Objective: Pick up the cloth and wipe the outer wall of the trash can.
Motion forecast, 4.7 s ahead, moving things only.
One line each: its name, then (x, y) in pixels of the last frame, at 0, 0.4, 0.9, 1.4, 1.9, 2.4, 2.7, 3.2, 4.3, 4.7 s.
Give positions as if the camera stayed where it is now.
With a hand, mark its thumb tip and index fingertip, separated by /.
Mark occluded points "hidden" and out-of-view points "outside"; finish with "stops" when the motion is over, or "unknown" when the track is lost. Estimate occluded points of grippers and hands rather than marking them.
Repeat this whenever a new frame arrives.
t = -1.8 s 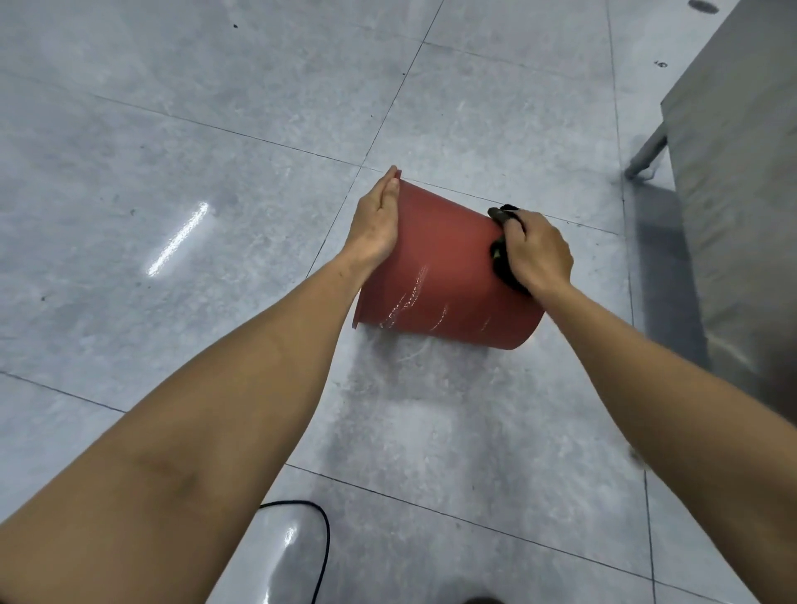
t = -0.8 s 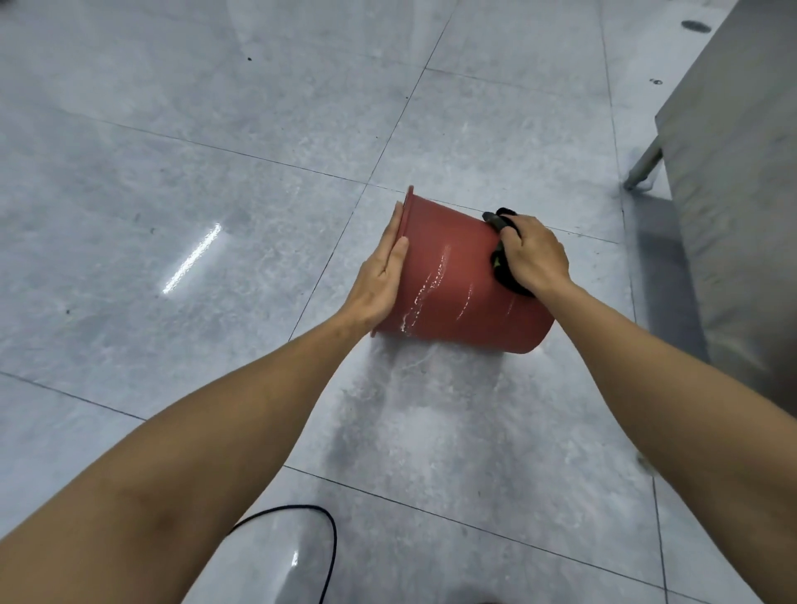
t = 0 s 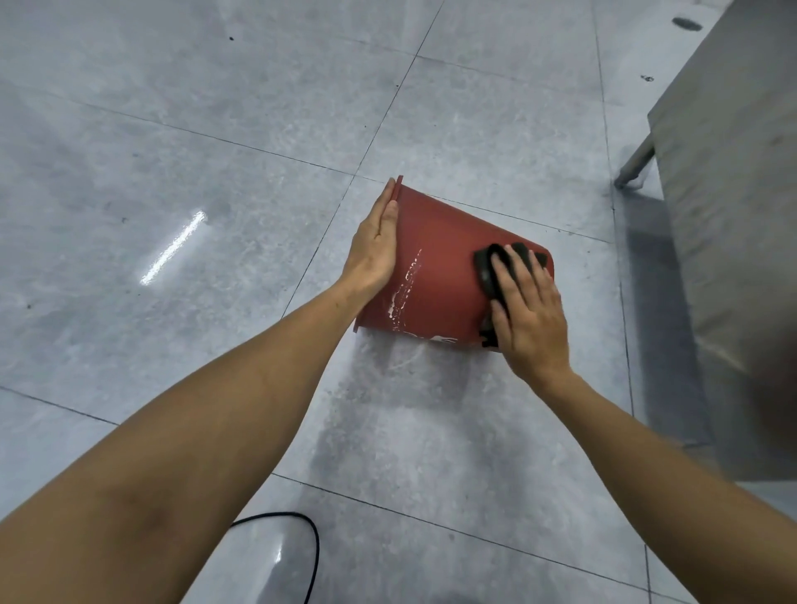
red plastic trash can: (448, 271) (452, 275) (448, 272) (448, 282) (446, 293) (460, 283) (466, 278) (460, 277) stops
dark green cloth: (498, 284) (461, 237) (485, 276) (437, 232) (479, 283) (469, 242) (432, 249) (517, 261) (506, 254) (446, 253)
left hand: (393, 201)/(395, 180) (390, 206)/(395, 182) (393, 202)/(398, 180) (391, 203)/(398, 183) (409, 197)/(413, 190) (403, 218)/(409, 199) (405, 210)/(418, 199) (405, 211)/(412, 196) (401, 209)/(409, 194) (403, 204)/(411, 192)
right hand: (497, 296)/(498, 255) (467, 207)/(454, 209) (488, 291)/(487, 251) (439, 217)/(434, 198) (477, 288)/(483, 244) (475, 213)/(467, 201) (432, 274)/(425, 225) (526, 237)/(513, 228) (510, 222)/(496, 234) (452, 274)/(441, 226)

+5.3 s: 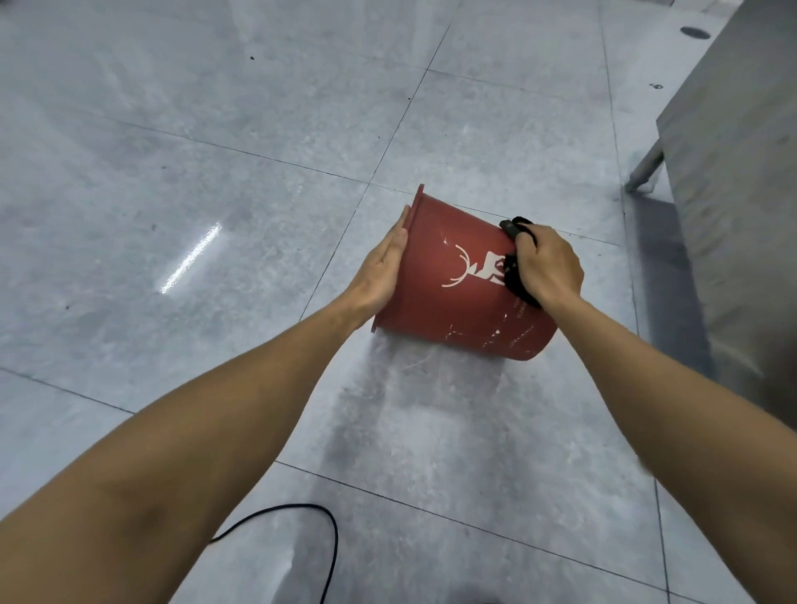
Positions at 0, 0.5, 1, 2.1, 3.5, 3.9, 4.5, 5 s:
red plastic trash can: (463, 279) (460, 270) (460, 271) (458, 291) (454, 293) (453, 278) (464, 287) (460, 283)
dark green cloth: (517, 259) (432, 243) (522, 265) (508, 269) (440, 240) (488, 287) (424, 234) (525, 283)
left hand: (402, 222)/(405, 204) (400, 200)/(416, 193) (403, 203)/(415, 202) (408, 199)/(417, 208) (399, 213)/(405, 197) (403, 204)/(408, 191) stops
right hand: (523, 231)/(509, 228) (435, 268)/(419, 224) (526, 267)/(525, 234) (517, 239)/(502, 240) (447, 216)/(438, 207) (490, 306)/(489, 263) (426, 235)/(424, 204) (530, 290)/(528, 252)

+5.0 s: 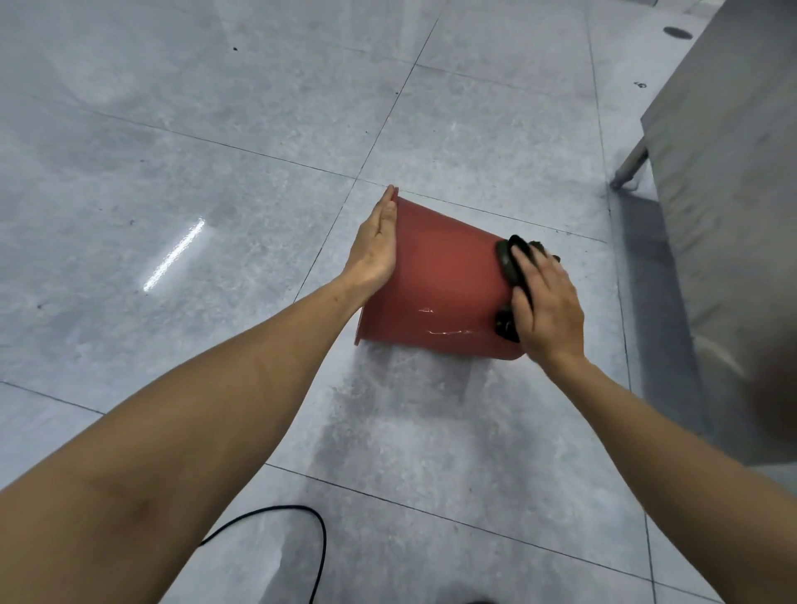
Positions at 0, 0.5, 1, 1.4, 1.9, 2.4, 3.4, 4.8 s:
red plastic trash can: (448, 279) (449, 278) (446, 277) (438, 271) (435, 267) (435, 274) (434, 275) (441, 270)
dark green cloth: (513, 279) (434, 239) (498, 267) (463, 238) (469, 275) (437, 233) (422, 230) (398, 220)
left hand: (390, 200)/(394, 187) (390, 194)/(392, 185) (398, 180)/(391, 177) (373, 203)/(382, 185) (374, 193)/(386, 180) (374, 194)/(385, 182) (375, 194)/(389, 184) (372, 203)/(380, 188)
right hand: (518, 286)/(516, 247) (438, 244)/(431, 207) (504, 269)/(499, 233) (467, 208)/(451, 209) (471, 296)/(470, 254) (442, 217)/(437, 199) (426, 227)/(416, 196) (400, 227)/(394, 195)

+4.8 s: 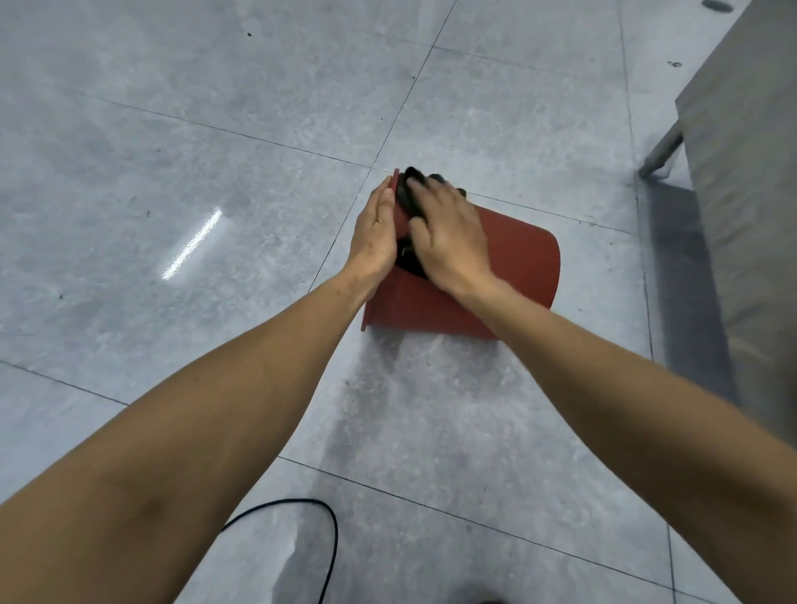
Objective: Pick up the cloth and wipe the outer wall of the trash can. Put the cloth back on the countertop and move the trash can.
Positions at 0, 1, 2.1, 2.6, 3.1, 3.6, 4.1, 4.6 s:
red plastic trash can: (458, 264) (453, 266) (463, 259) (456, 261) (440, 248) (414, 226) (418, 213) (418, 213)
dark green cloth: (415, 212) (451, 222) (434, 229) (507, 278) (535, 283) (568, 300) (589, 269) (664, 215)
left hand: (387, 194)/(396, 178) (390, 195)/(398, 174) (396, 193)/(402, 176) (399, 193)/(400, 179) (416, 201)/(393, 148) (468, 253)/(506, 202) (522, 240)/(516, 193) (635, 135)/(614, 150)
right hand: (417, 219)/(411, 185) (461, 197)/(450, 188) (436, 240)/(435, 194) (519, 305)/(504, 256) (544, 291)/(540, 242) (575, 289)/(581, 254) (603, 264)/(592, 245) (682, 181)/(621, 168)

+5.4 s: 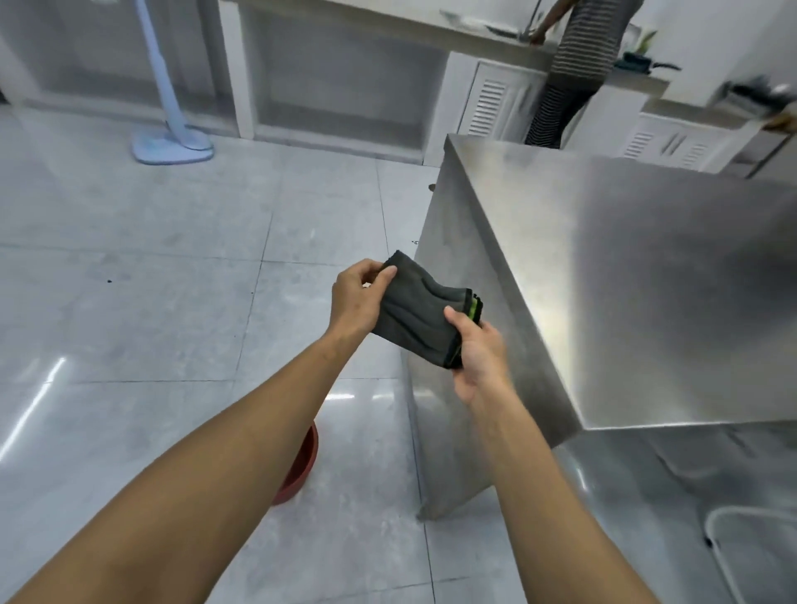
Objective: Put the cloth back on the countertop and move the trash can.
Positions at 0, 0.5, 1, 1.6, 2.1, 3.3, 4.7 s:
red plastic trash can: (296, 463) (296, 463) (296, 463) (296, 463) (296, 463) (298, 453) (491, 586)
dark green cloth: (423, 311) (611, 315) (620, 351) (605, 348) (624, 356) hidden hidden
left hand: (392, 266)/(394, 278) (573, 283)/(565, 285) (599, 333)/(590, 294) (579, 357)/(575, 315) (305, 367)/(301, 328) (251, 473)/(249, 438) (452, 587)/(458, 539)
right hand: (441, 312)/(441, 309) (640, 317)/(642, 314) (647, 362)/(668, 319) (636, 357)/(636, 325) (407, 366)/(405, 333) (324, 480)/(341, 448) outside

